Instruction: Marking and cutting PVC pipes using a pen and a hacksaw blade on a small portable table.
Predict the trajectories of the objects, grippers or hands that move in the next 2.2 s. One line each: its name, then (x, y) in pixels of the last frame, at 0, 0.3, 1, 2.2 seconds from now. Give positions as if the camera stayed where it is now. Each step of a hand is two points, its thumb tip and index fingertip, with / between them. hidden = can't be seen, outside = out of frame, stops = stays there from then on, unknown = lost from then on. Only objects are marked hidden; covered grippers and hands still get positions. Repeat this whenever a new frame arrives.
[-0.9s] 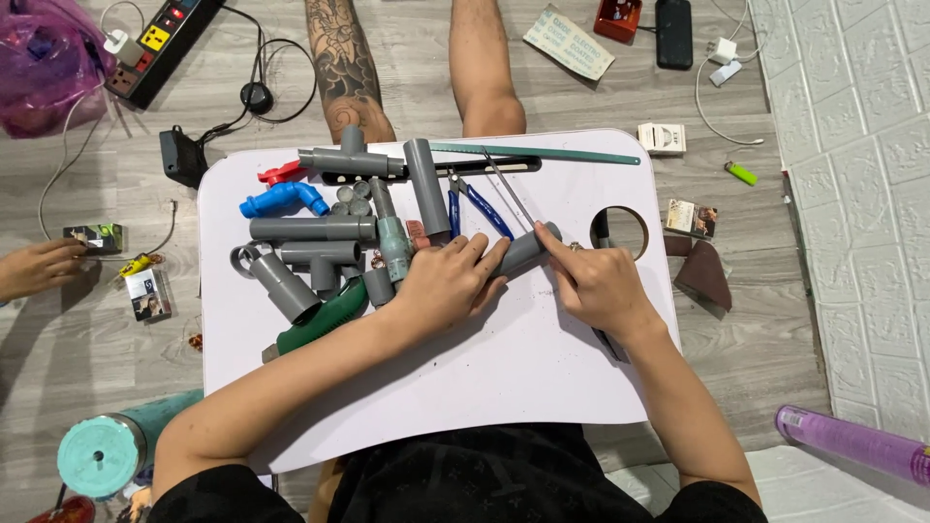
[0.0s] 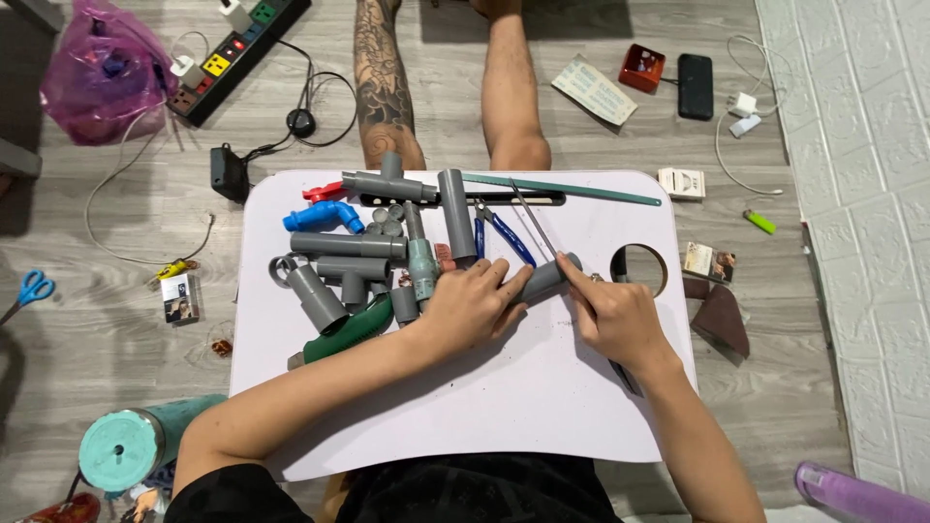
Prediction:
right hand: (576, 288)/(555, 255) (576, 287)/(558, 253) (574, 287)/(556, 252) (597, 343)/(595, 301)

